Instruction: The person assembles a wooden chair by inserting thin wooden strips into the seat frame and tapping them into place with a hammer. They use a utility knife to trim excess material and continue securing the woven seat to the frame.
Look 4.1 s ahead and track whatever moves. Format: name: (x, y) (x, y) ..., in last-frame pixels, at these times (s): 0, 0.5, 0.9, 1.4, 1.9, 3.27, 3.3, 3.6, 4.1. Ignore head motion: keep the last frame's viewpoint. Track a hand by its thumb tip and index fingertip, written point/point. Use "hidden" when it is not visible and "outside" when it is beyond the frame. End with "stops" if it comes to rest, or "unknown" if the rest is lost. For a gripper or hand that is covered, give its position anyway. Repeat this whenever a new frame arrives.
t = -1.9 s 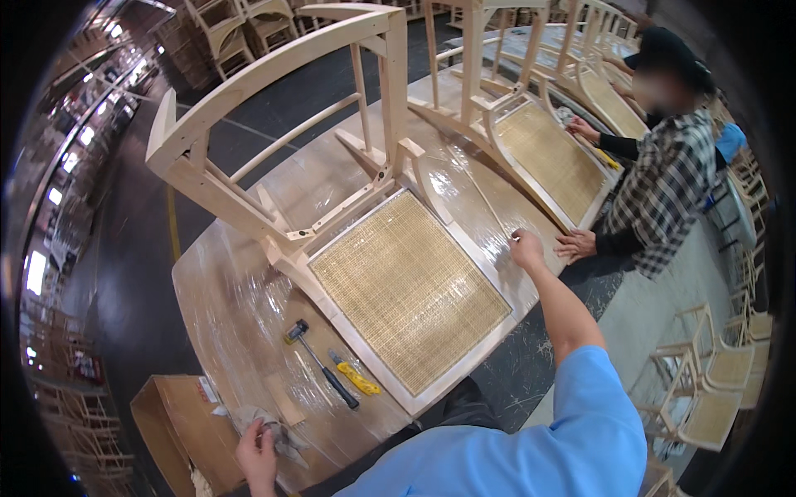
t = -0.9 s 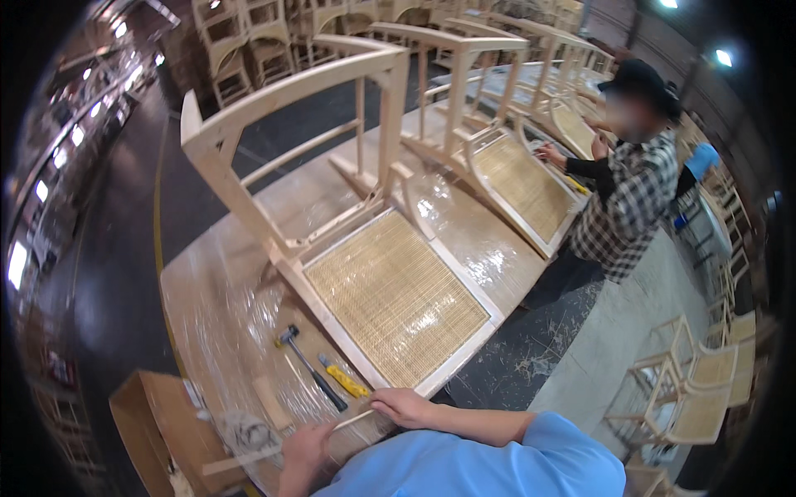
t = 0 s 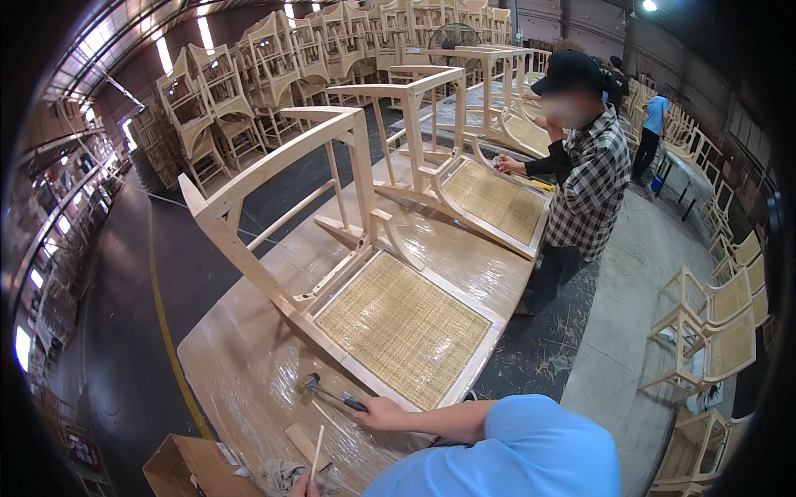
long thin wooden strip: (311, 476) (344, 446) (386, 336) (389, 317) (356, 422) (324, 441) (321, 434) (289, 335) (283, 320)
black-handled mallet: (338, 398) (475, 339) (485, 278) stops
yellow utility knife: (375, 410) (375, 410) (375, 410) (375, 410) (375, 410) (382, 402) (404, 378) (453, 301) (449, 298)
left hand: (313, 484)/(308, 476) (357, 437)/(356, 423) (409, 329)/(415, 318) (418, 321)/(428, 315) (376, 417)/(382, 406) (325, 438)/(319, 427) (323, 433)/(318, 422) (296, 336)/(291, 321) (292, 313)/(288, 304)
right hand: (355, 416)/(355, 405) (490, 366)/(491, 356) (496, 296)/(499, 290) (471, 295)/(467, 289) (442, 290)/(437, 284) (398, 403)/(387, 387) (407, 392)/(397, 373) (457, 308)/(458, 294) (453, 305)/(455, 293)

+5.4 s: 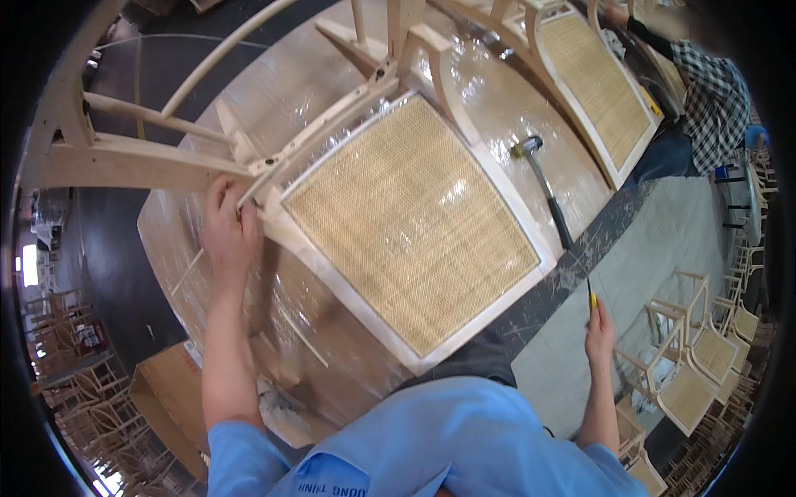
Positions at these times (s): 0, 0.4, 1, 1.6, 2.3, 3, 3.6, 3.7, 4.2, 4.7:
long thin wooden strip: (226, 221) (228, 217) (233, 214) (229, 217) (331, 234) (467, 217) (365, 389) (356, 406) (262, 408) (267, 394)
yellow utility knife: (593, 304) (503, 192) (494, 184) (499, 189) (564, 256) (594, 312) (564, 323) (549, 308) (304, 392) (269, 383)
left hand: (244, 199)/(242, 183) (248, 199)/(245, 180) (248, 202)/(244, 180) (249, 198)/(247, 178) (351, 234)/(376, 212) (485, 219)/(487, 223) (386, 379)/(387, 368) (373, 388)/(373, 377) (270, 401)/(241, 393) (279, 385)/(266, 372)
right hand: (593, 311)/(592, 301) (511, 207)/(509, 181) (501, 201)/(501, 177) (506, 205)/(505, 182) (574, 247)/(566, 233) (603, 304)/(598, 292) (567, 313)/(558, 308) (555, 299)/(544, 293) (295, 385)/(294, 388) (279, 387)/(267, 374)

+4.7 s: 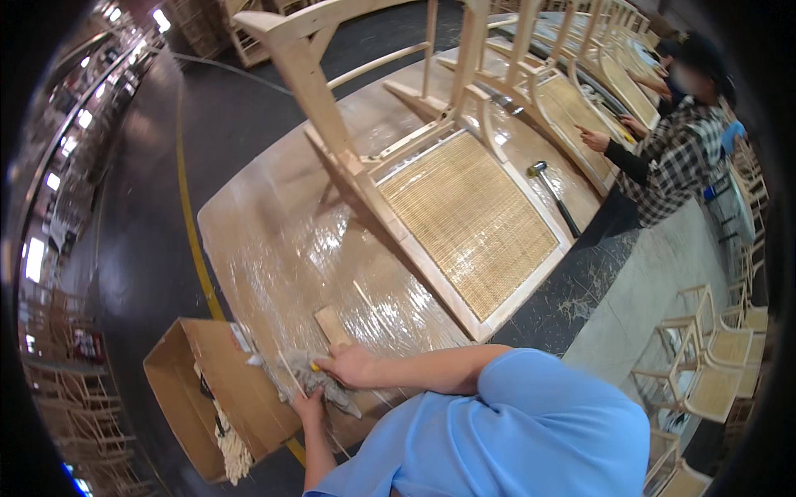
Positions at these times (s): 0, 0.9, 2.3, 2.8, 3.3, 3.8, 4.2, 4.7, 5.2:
long thin wooden strip: (305, 395) (402, 333) (504, 194) (501, 193) (495, 190) (495, 191) (504, 191) (502, 191) (496, 191)
yellow utility knife: (320, 367) (324, 341) stops
left hand: (321, 384)/(306, 373) (414, 333)/(421, 316) (512, 212)/(524, 220) (510, 211)/(524, 222) (515, 216)/(527, 225) stops
right hand: (330, 371)/(318, 358) (466, 304)/(461, 295) (548, 256)/(551, 250) (541, 249)/(552, 248) (539, 253)/(552, 251) (537, 253)/(551, 252) (544, 253)/(546, 249) (539, 246)/(547, 247) (535, 249)/(548, 250)

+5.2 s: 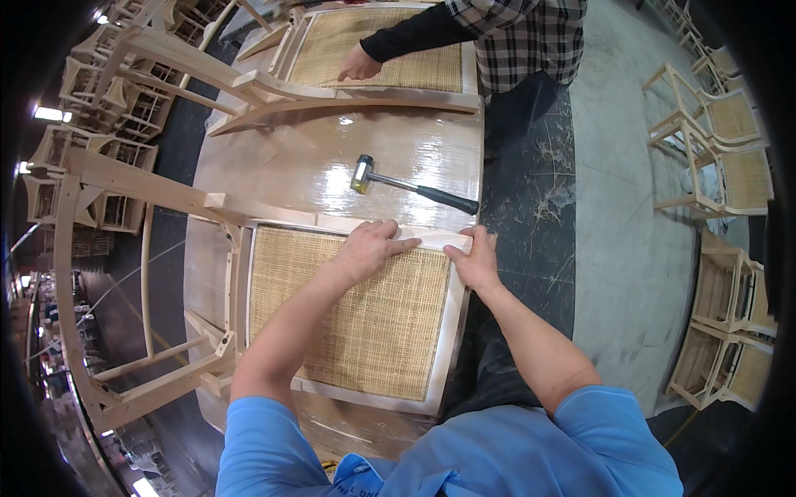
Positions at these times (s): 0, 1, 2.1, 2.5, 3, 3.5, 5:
black-handled mallet: (417, 189) (429, 190) (488, 290) (487, 287) (486, 287) hidden (501, 296)
left hand: (387, 249)/(420, 240) (387, 248)/(422, 242) (386, 246)/(425, 238) (388, 246)/(423, 237) (385, 246)/(425, 237) (401, 244)/(421, 235) (409, 242)/(417, 236)
right hand: (447, 249)/(466, 232) (440, 196)/(446, 185) (494, 307)/(495, 299) stops

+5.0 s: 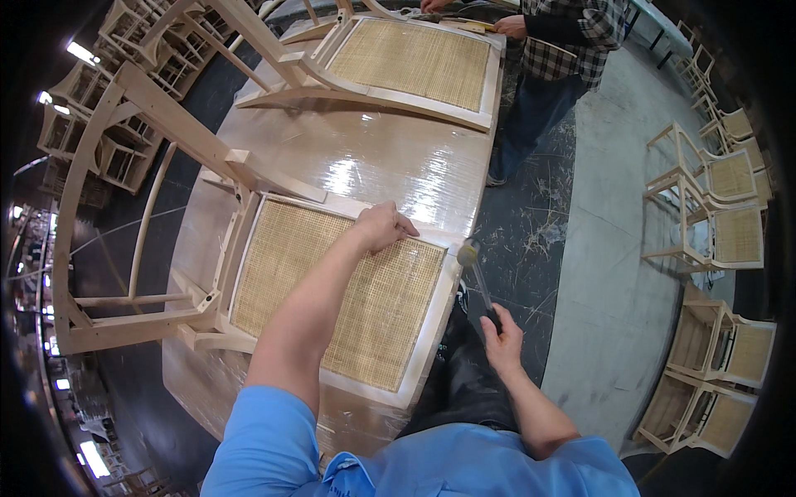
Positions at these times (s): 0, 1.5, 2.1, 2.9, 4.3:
black-handled mallet: (485, 298) (477, 326) (503, 263) (485, 260) (492, 291)
right hand: (484, 317)/(490, 304) (490, 345)/(489, 329) (498, 286)/(500, 274) (487, 275)/(484, 264) (489, 309)/(490, 291)

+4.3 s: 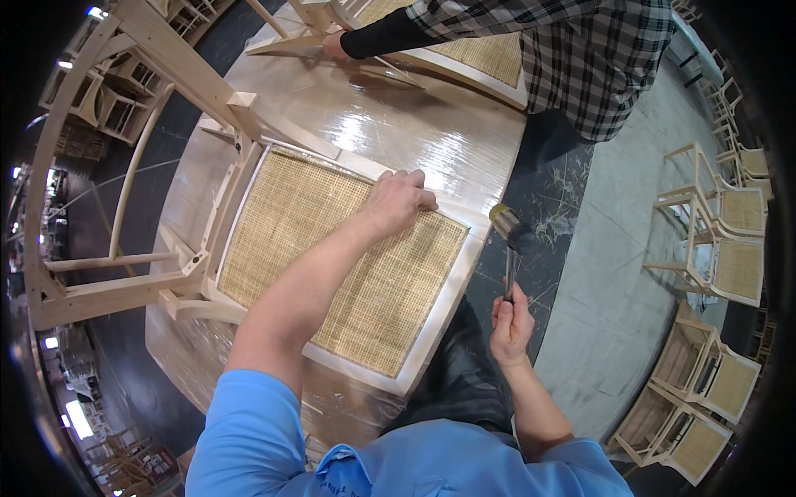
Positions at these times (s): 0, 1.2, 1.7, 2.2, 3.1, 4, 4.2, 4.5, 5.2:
long thin wooden strip: (371, 181) (367, 186) (368, 187) (362, 181) (362, 184) (364, 186) (353, 190) (356, 192) (360, 188)
black-handled mallet: (510, 281) (504, 277) (506, 284) (497, 215) (499, 280) (489, 272) (511, 272) (483, 264) (503, 244)
left hand: (428, 207)/(432, 206) (420, 207)/(429, 208) (396, 203)/(426, 204) (246, 244)/(243, 224) (375, 192)/(387, 184) (379, 201)/(409, 200) (367, 202)/(400, 199) (370, 204)/(401, 202) (377, 202)/(405, 200)
right hand: (505, 300)/(507, 280) (501, 296)/(504, 278) (503, 303)/(505, 286) (493, 230)/(490, 218) (497, 297)/(500, 280) (490, 289)/(495, 271) (500, 290)/(502, 270) (482, 282)/(483, 265) (494, 274)/(497, 260)

